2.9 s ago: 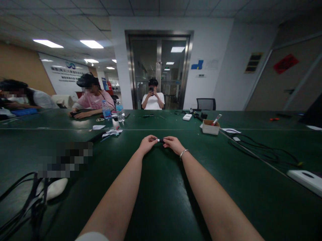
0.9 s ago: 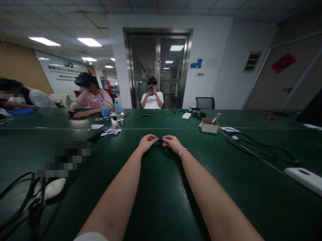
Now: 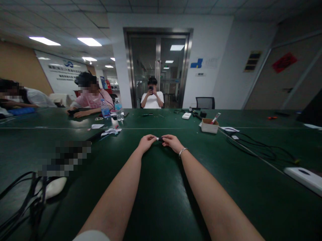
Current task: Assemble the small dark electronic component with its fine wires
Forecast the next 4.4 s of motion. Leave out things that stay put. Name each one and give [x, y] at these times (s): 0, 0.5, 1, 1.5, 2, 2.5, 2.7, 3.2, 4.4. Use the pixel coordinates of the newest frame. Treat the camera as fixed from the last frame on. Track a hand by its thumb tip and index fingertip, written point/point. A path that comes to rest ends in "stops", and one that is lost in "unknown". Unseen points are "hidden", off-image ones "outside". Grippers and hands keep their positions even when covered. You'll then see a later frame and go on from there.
right hand: [162, 139]/[162, 137] [162, 139]/[162, 137] [162, 139]/[162, 137] [162, 139]/[162, 137] [162, 139]/[162, 137] [161, 141]/[162, 138] [161, 143]/[162, 137] [196, 137]/[202, 134] [191, 132]/[190, 132]

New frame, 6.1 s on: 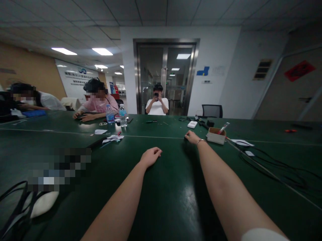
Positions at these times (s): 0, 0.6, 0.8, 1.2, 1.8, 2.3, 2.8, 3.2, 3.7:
small black component: [186, 137] [171, 133] [171, 133] [171, 133] [171, 133] [171, 133] [171, 133] [171, 133] hidden
left hand: [161, 150]/[162, 152] [161, 151]/[162, 152] [161, 154]/[162, 154] [161, 155]/[162, 155] [170, 157]/[170, 145] [172, 157]/[175, 153] [166, 159]/[167, 148] [166, 160]/[165, 146] [166, 160]/[167, 151]
right hand: [186, 132]/[187, 130] [192, 141]/[192, 143] [193, 150]/[194, 150] [199, 155]/[200, 153] [176, 154]/[172, 147] [183, 139]/[181, 140] [231, 164]/[233, 162] [174, 152]/[175, 148] [207, 146]/[208, 148]

